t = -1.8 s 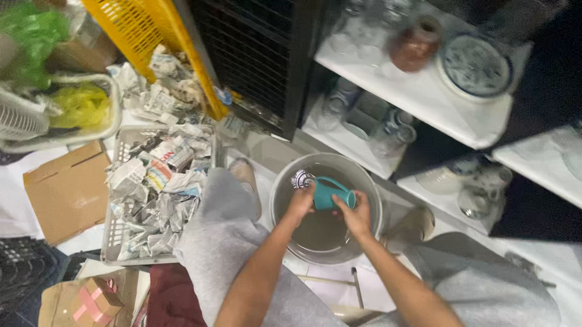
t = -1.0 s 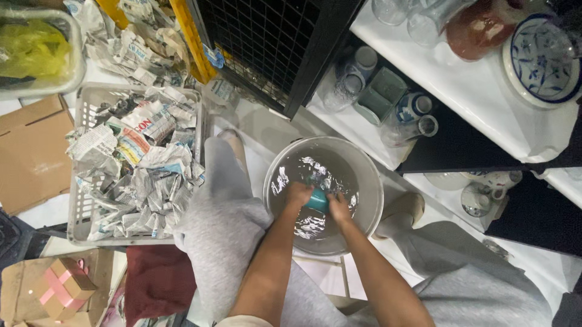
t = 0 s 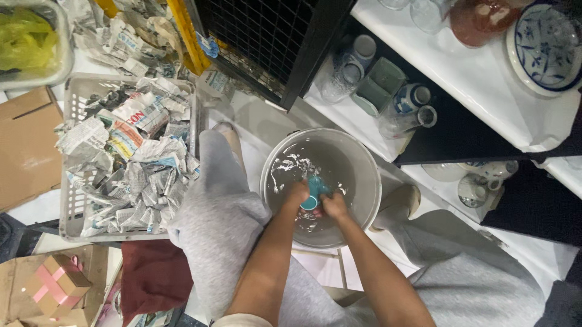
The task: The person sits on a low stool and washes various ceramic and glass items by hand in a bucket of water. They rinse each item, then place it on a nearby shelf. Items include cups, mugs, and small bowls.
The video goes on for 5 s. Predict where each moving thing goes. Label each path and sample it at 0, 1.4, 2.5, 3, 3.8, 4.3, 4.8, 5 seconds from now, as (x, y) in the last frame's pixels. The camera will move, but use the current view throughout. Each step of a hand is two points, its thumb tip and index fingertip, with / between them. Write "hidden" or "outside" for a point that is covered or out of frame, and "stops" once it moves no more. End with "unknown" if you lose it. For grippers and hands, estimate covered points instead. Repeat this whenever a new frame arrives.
teal mug: (314, 193) (310, 181) (319, 188) (321, 188) (321, 187) (331, 179) (317, 185) (317, 188)
left hand: (314, 184)/(300, 179) (303, 185)/(300, 179) (314, 196)/(313, 193) (314, 191)/(313, 192) (326, 175)/(319, 180) (331, 173)/(339, 175) (325, 173)/(310, 176) (323, 183)/(319, 183)
right hand: (321, 195)/(329, 192) (315, 190)/(322, 182) (340, 172)/(332, 182) (334, 176)/(325, 185) (334, 174)/(325, 187) (342, 176)/(348, 170) (326, 177)/(334, 175) (330, 180)/(328, 183)

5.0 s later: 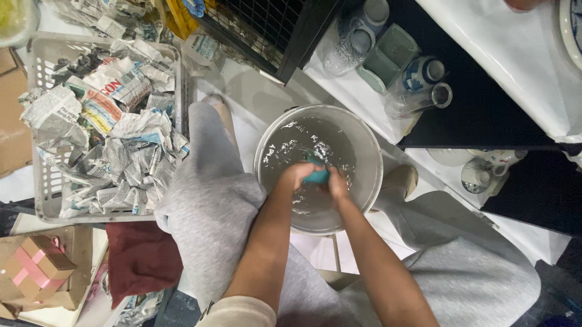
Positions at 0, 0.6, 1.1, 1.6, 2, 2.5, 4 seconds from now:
teal mug: (316, 173) (318, 165) (329, 166) (311, 177) (315, 175) (330, 158) (388, 169)
left hand: (322, 167)/(317, 167) (325, 157)/(319, 163) (323, 150)/(328, 154) (316, 169)/(315, 171) (320, 172)/(315, 169) (314, 134)/(318, 146) (356, 120)/(374, 133)
right hand: (330, 165)/(327, 167) (328, 156)/(336, 157) (322, 167)/(345, 153) (328, 163)/(324, 163) (329, 163)/(323, 176) (327, 178)/(347, 149) (407, 196)/(469, 178)

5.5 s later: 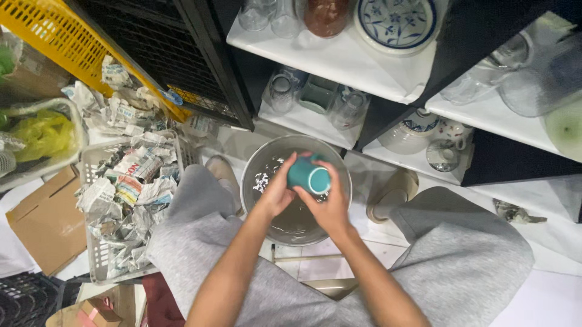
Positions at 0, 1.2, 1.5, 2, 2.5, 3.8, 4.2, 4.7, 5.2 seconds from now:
teal mug: (308, 174) outside outside outside outside hidden hidden hidden hidden
striped ceramic cup: hidden outside outside outside outside (315, 189) (295, 197) (294, 198) (297, 202)
left hand: (290, 159)/(307, 160) (571, 234)/outside outside outside outside (304, 192)/(310, 177) (296, 196)/(294, 190) (297, 197)/(294, 200) (294, 203)/(295, 198)
right hand: (298, 191)/(322, 163) outside outside outside outside (326, 185)/(324, 182) (296, 187)/(298, 193) (294, 196)/(304, 185) (297, 202)/(303, 189)

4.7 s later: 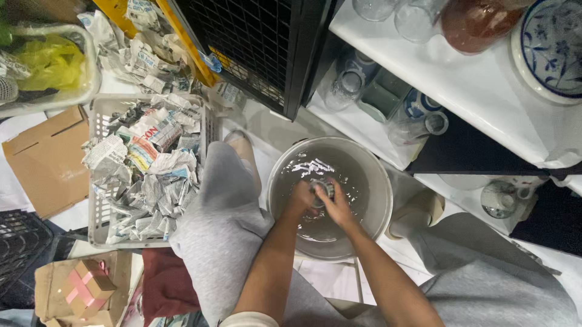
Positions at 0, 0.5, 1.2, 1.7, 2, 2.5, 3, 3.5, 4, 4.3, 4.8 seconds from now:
striped ceramic cup: (318, 193) (319, 196) (323, 197) (325, 198) (325, 198) (322, 194) (323, 200) (326, 193) (342, 183) (341, 188) (320, 193)
left hand: (319, 190)/(313, 192) (311, 194)/(312, 189) (319, 187)/(318, 188) (330, 192)/(326, 198) (329, 185)/(325, 192) (317, 176)/(321, 183) (323, 180)/(322, 192) (330, 172)/(328, 183) (346, 170)/(330, 170) (343, 173)/(326, 170) (313, 175)/(312, 181)
right hand: (319, 190)/(329, 179) (320, 197)/(328, 183) (316, 210)/(332, 182) (315, 210)/(332, 186) (335, 188)/(329, 183) (332, 182)/(324, 190) (323, 191)/(318, 194) (336, 179)/(330, 183) (353, 169)/(335, 175) (351, 175)/(331, 177) (319, 193)/(315, 191)

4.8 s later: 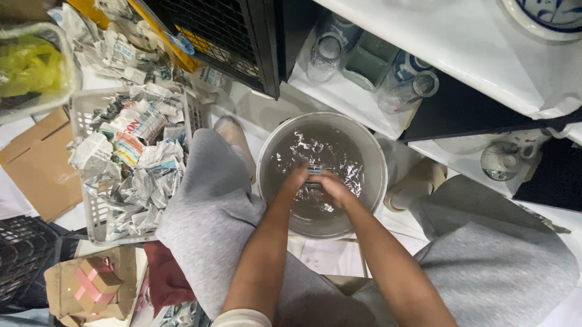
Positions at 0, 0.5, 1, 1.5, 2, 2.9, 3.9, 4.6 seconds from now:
striped ceramic cup: (313, 177) (312, 175) (322, 155) (319, 154) (310, 166) (317, 154) (339, 172) (372, 210)
left hand: (306, 159)/(307, 165) (304, 163)/(302, 167) (310, 139)/(321, 148) (325, 148)/(315, 134) (312, 152)/(297, 151) (317, 143)/(309, 134) (353, 195)/(331, 147) (391, 243)/(370, 178)
right hand: (311, 177)/(308, 176) (309, 188)/(307, 184) (314, 174)/(318, 167) (312, 173)/(314, 165) (309, 182)/(314, 170) (322, 181)/(329, 163) (322, 191)/(355, 151) (347, 213)/(396, 175)

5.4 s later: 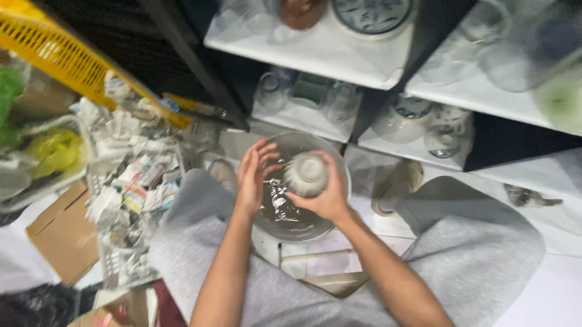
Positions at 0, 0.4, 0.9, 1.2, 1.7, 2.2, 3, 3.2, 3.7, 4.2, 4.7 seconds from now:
striped ceramic cup: (307, 174) (293, 189) (320, 188) (574, 223) outside outside outside hidden hidden hidden hidden
white mug: hidden hidden hidden outside outside outside outside outside (532, 196) (318, 197) (303, 205)
left hand: (255, 154)/(266, 142) (270, 163)/(272, 163) (294, 154)/(311, 166) (398, 160)/(402, 153) (501, 200)/(510, 188) (501, 201)/(508, 190) (397, 209)/(399, 196) (364, 207)/(367, 196) (307, 194)/(311, 188) (298, 172)/(313, 174) (301, 190)/(303, 198)
right hand: (290, 198)/(316, 157) (282, 211)/(301, 174) (305, 210)/(329, 166) (524, 200)/outside outside outside outside outside (545, 221)/(530, 210) (343, 198)/(338, 199) (315, 205)/(315, 205)

